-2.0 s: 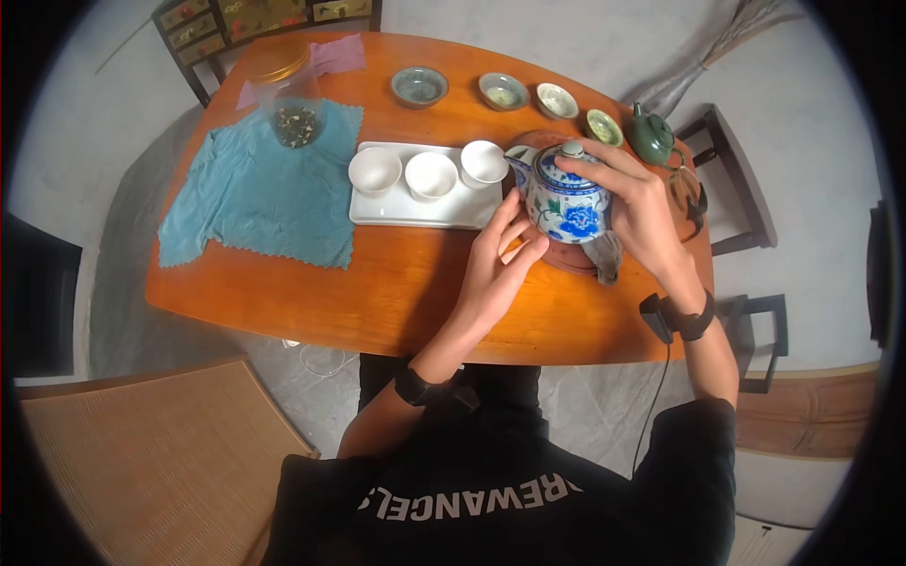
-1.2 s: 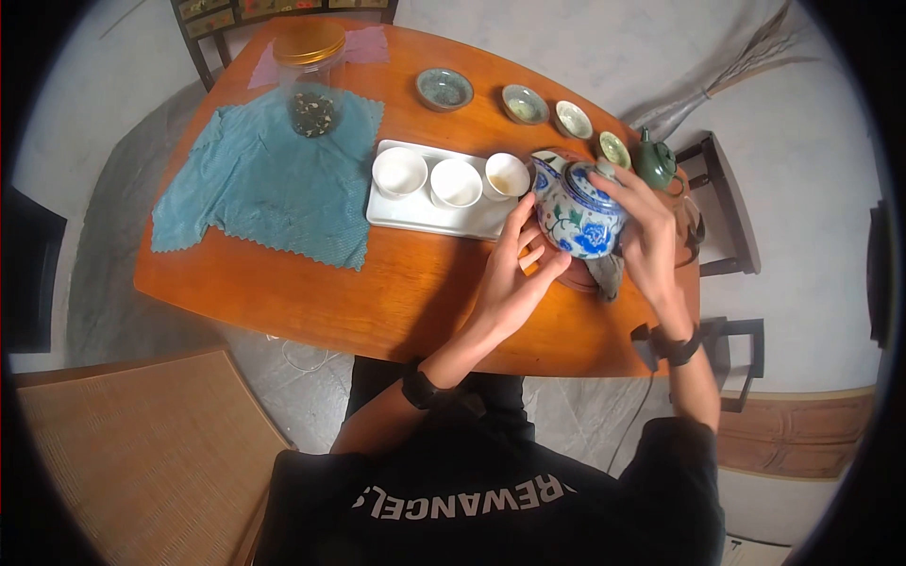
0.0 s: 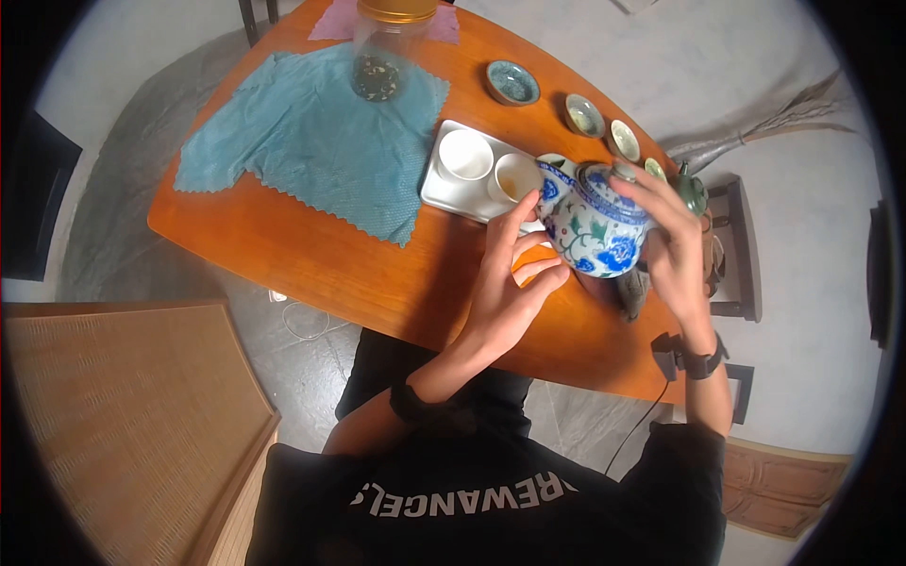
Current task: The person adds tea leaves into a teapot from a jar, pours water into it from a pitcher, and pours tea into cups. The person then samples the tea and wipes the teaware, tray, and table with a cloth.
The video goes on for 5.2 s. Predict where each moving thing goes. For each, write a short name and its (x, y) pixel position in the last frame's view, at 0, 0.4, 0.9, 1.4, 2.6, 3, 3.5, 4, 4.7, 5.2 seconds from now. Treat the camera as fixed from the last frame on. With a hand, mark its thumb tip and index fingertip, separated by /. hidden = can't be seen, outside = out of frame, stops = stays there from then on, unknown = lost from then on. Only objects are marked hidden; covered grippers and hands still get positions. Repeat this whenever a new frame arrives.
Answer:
blue and white porcelain teapot: (596, 224) (578, 188) (573, 182) (614, 102) (659, 128) (657, 122) (695, 154) (696, 160) (704, 168) (709, 186)
left hand: (563, 270)/(534, 193) (545, 252)/(510, 181) (551, 244)/(506, 162) (615, 139)/(559, 91) (663, 146)/(625, 111) (661, 146)/(616, 113) (694, 167)/(660, 129) (693, 183)/(681, 164) (699, 180)/(687, 153) (707, 213)/(701, 200)
right hand: (655, 233)/(610, 182) (647, 176)/(572, 136) (649, 193)/(584, 137) (670, 105)/(615, 62) (694, 129)/(654, 94) (689, 119)/(645, 93) (725, 173)/(705, 122) (721, 164)/(687, 131) (729, 187)/(711, 139) (731, 186)/(697, 161)

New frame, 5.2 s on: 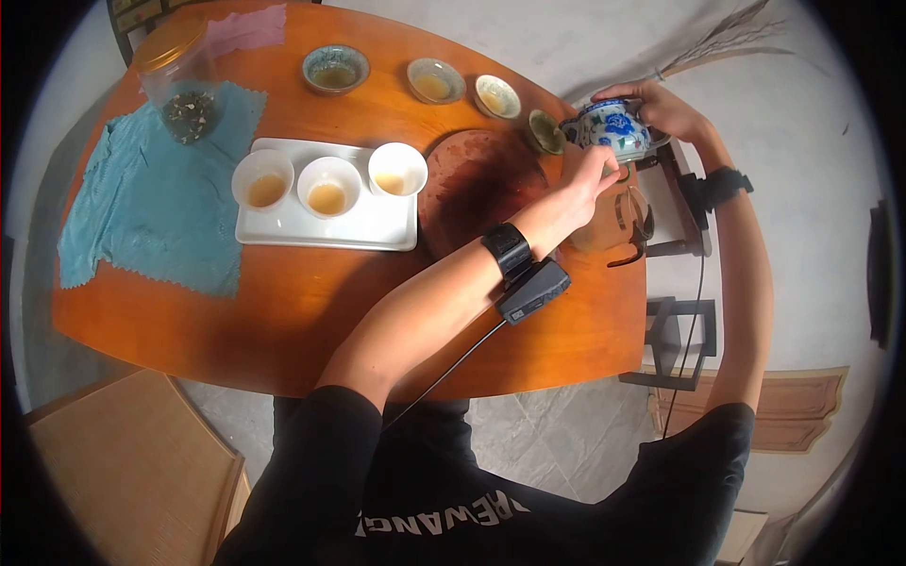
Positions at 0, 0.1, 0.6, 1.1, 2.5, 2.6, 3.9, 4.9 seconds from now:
blue and white porcelain teapot: (614, 129) (608, 129) (598, 116) (594, 114) (580, 151) (541, 152) (495, 197) (496, 199)
white teacup: (263, 181) (263, 181) (263, 181) (263, 181) (263, 181) (263, 181) (263, 181) (311, 178)
left hand: (616, 162)/(606, 148) (613, 162)/(608, 149) (609, 154)/(606, 143) (602, 146)/(594, 135) (593, 128)/(606, 134) (567, 112)/(581, 131) (253, 186)/(206, 100) (284, 204)/(324, 143)
right hand: (646, 123)/(595, 101) (639, 120)/(588, 105) (614, 101)/(578, 101) (600, 97)/(568, 94) (623, 177)/(617, 123) (583, 182)/(587, 130) (491, 245)/(527, 186) (380, 192)/(420, 136)

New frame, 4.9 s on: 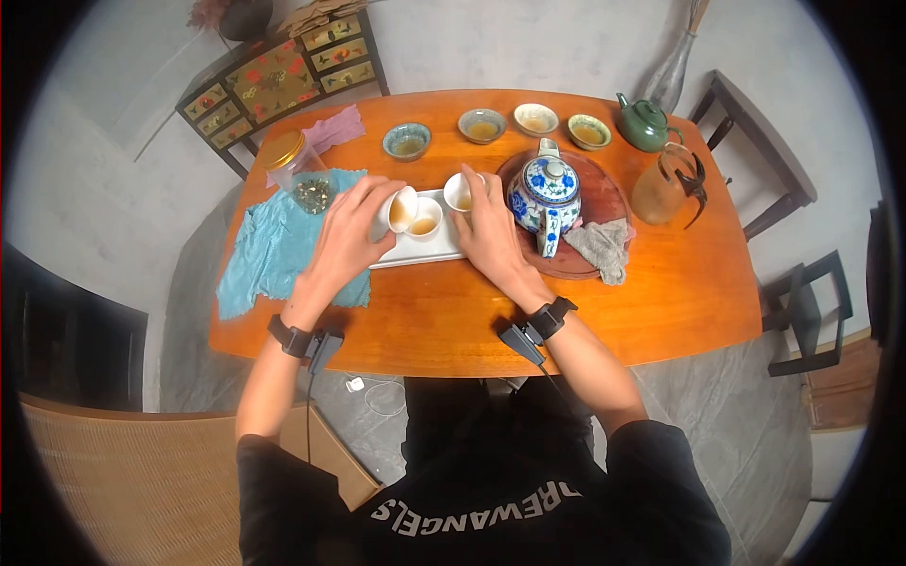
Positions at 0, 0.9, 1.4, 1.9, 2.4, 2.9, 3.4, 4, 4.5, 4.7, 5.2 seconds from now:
white teacup: (398, 209) (358, 191) (373, 208) (376, 216) (376, 217) (376, 216) (376, 216) (377, 217) (375, 219) stops
white teacup: (422, 218) (422, 218) (422, 218) (422, 218) (420, 217) (566, 126) (721, 150) (697, 145) (460, 182) (416, 207) (418, 214)
white teacup: (460, 194) (431, 193) (421, 195) (458, 199) stops
left hand: (387, 231)/(398, 186) (370, 207)/(351, 174) (379, 227)/(369, 191) (381, 234)/(371, 199) (378, 235)/(370, 202) (380, 235)/(370, 201) (379, 235)/(372, 201) (380, 237)/(373, 203) (377, 237)/(370, 204) (373, 239)/(367, 205) (375, 245)/(367, 200)
right hand: (456, 214)/(468, 167) (451, 208)/(425, 166) (438, 203)/(406, 182) (453, 214)/(456, 170) (424, 239)/(428, 192) (546, 142)/(569, 109) (705, 159)/(721, 133) (711, 153)/(689, 121) (455, 213)/(462, 156) (419, 233)/(420, 185) (421, 225)/(425, 174)

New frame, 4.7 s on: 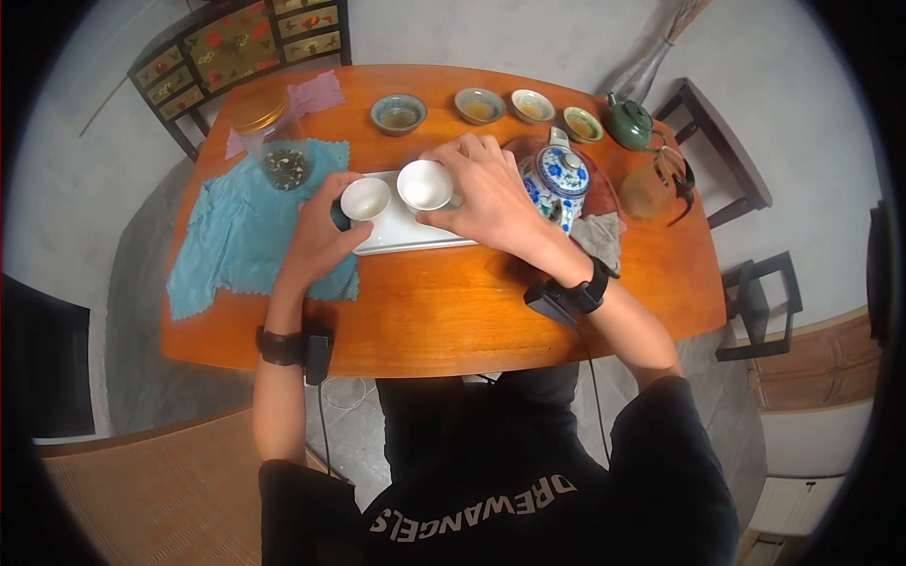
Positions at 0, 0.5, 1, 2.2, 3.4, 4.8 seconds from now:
blue-green tea bowl: (398, 113) (398, 113) (398, 113) (472, 80) (509, 91) (430, 119)
cream tea bowl: (532, 105) (532, 105) (532, 105) (532, 105) (532, 105) (700, 142)
yellow-green tea bowl: (582, 123) (582, 123) (582, 123) (547, 89) (570, 115) (582, 121)
left hand: (368, 221)/(361, 182) (370, 228)/(361, 175) (407, 101)/(411, 49) (463, 102)/(460, 68) (485, 84)/(504, 79) (490, 130)/(490, 71)
right hand: (428, 216)/(431, 162) (430, 207)/(440, 150) (573, 137)/(584, 90) (554, 102)/(554, 67) (557, 131)/(584, 99) (697, 164)/(694, 123)

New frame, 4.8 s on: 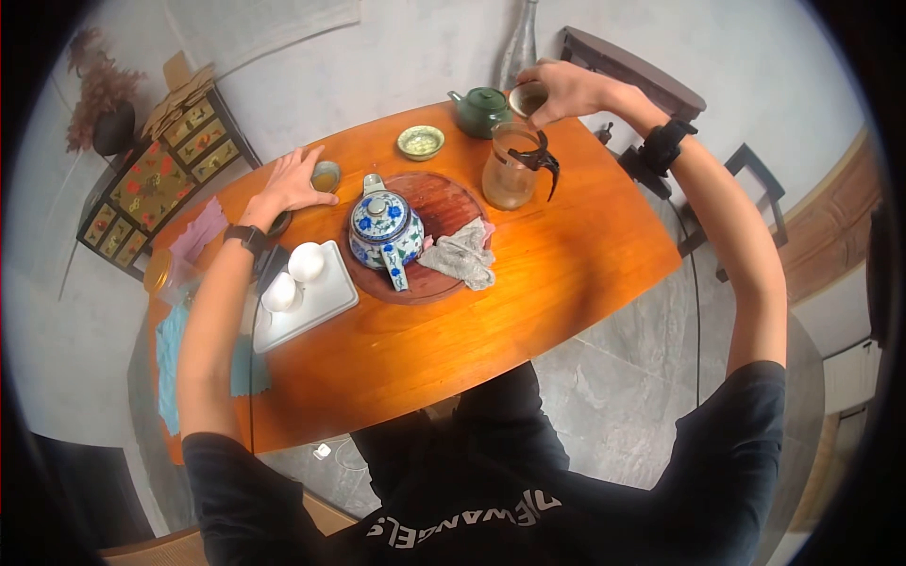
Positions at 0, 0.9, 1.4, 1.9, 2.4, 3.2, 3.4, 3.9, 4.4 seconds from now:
gray-green tea bowl: (324, 177) (328, 172) (446, 108) (522, 110) (482, 88) (322, 176) (318, 182) stops
cream tea bowl: (529, 98) (523, 114) (615, 216) (700, 336) (688, 266) (358, 158) stops
gray cloth: (462, 255) (462, 255) (462, 255) (462, 255) (462, 255) (462, 255) (462, 255) (456, 258) (409, 355)
left hand: (332, 199)/(317, 144) (329, 195)/(324, 155) (442, 137)/(453, 92) (496, 112)/(539, 87) (459, 109)/(489, 60) (328, 200)/(316, 161) (328, 196)/(305, 147) (375, 333)/(351, 277) (369, 345)/(370, 336)
right hand: (535, 123)/(520, 80) (541, 126)/(505, 93) (600, 227)/(623, 186) (685, 341)/(716, 312) (664, 276)/(702, 227) (362, 181)/(350, 136) (363, 151)/(354, 110) (459, 270)/(465, 260) (409, 343)/(416, 336)

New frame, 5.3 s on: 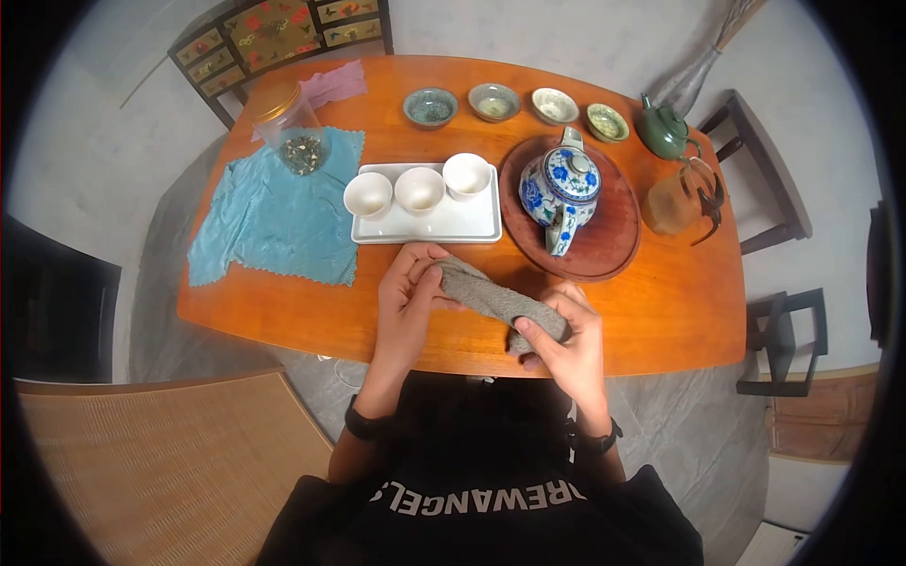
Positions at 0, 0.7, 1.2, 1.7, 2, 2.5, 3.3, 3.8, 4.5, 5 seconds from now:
gray cloth: (503, 304) (498, 315) (492, 168) (475, 172) (451, 160) (432, 193) (371, 165) (363, 184) (428, 101) (442, 95)
left hand: (435, 264)/(443, 252) (472, 319)/(468, 285) (443, 211)/(429, 138) (457, 204)/(464, 150) (418, 214)/(423, 136) (409, 217)/(406, 167) (380, 218)/(349, 154) (381, 218)/(356, 168) (378, 229)/(350, 149) (351, 216)/(323, 127)
right hand: (515, 322)/(525, 320) (492, 337)/(517, 286) (492, 175)/(489, 151) (492, 186)/(478, 184) (479, 164)/(445, 145) (448, 204)/(423, 198) (379, 178)/(367, 173) (378, 206)/(368, 202) (438, 99)/(425, 96) (444, 84)/(439, 74)

